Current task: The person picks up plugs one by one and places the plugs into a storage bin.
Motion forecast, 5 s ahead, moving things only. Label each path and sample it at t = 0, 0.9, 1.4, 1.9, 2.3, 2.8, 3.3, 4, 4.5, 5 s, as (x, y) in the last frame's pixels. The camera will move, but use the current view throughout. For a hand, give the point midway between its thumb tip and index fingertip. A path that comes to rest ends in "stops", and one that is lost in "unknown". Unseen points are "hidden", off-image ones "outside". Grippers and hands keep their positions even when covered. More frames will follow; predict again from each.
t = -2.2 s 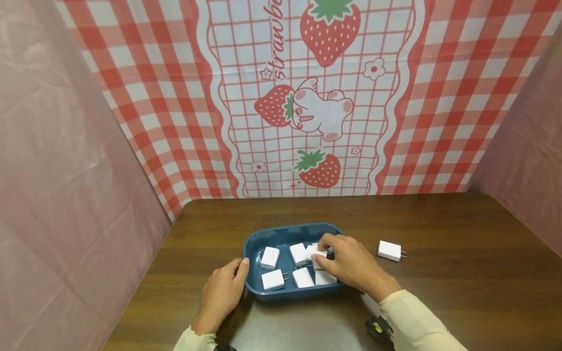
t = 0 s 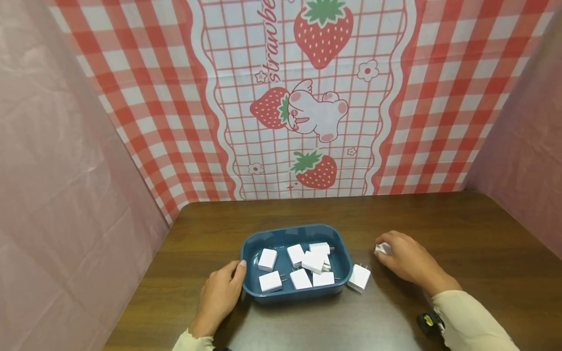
white charger plug: (383, 250) (383, 251) (386, 255) (385, 258) (383, 256) (377, 251) (369, 242) (351, 245) (325, 251) (310, 259)
right hand: (380, 248) (382, 251) (386, 253) (383, 251) (380, 250) (379, 246) (376, 242) (360, 245) (333, 249) (316, 257)

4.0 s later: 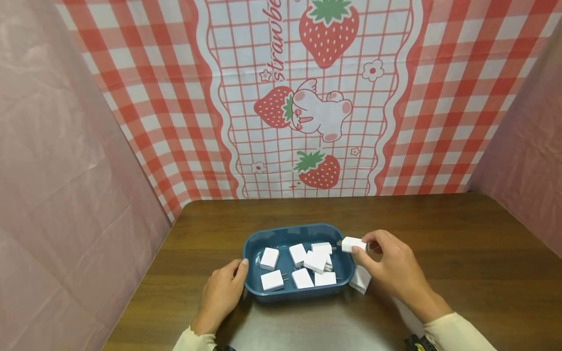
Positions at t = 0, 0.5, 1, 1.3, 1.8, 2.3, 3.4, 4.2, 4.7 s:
white charger plug: (354, 245) (328, 251) (313, 258) (301, 263) (291, 271) (291, 281) stops
right hand: (363, 245) (336, 249) (319, 257) (307, 259) (290, 268) (290, 267) (353, 255) (368, 264) (365, 281)

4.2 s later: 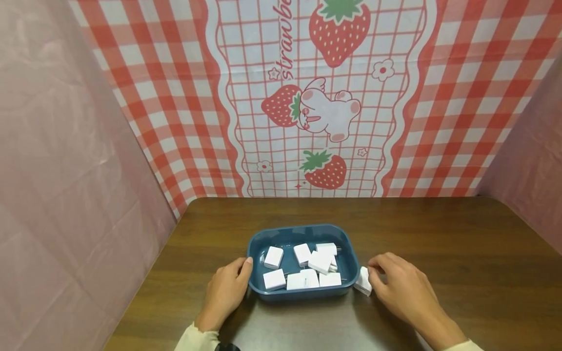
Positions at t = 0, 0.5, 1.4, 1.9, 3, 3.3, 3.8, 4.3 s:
white charger plug: (364, 281) (366, 279) (364, 278) (364, 278) (374, 290) (376, 284) (375, 264) (353, 252)
right hand: (373, 267) (370, 284) (368, 281) (366, 278) (376, 288) (377, 279) (375, 262) (355, 250)

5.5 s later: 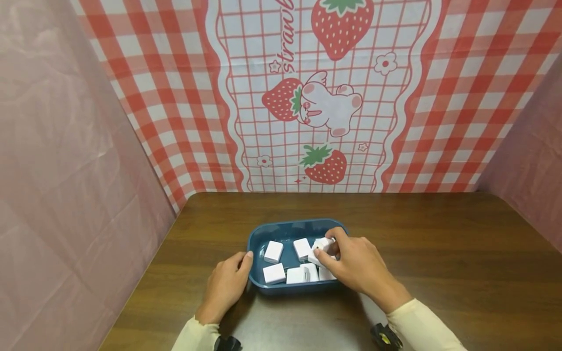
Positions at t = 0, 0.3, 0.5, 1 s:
white charger plug: (322, 246) (311, 242) (299, 244) (284, 255)
right hand: (325, 246) (316, 241) (315, 239) (332, 240)

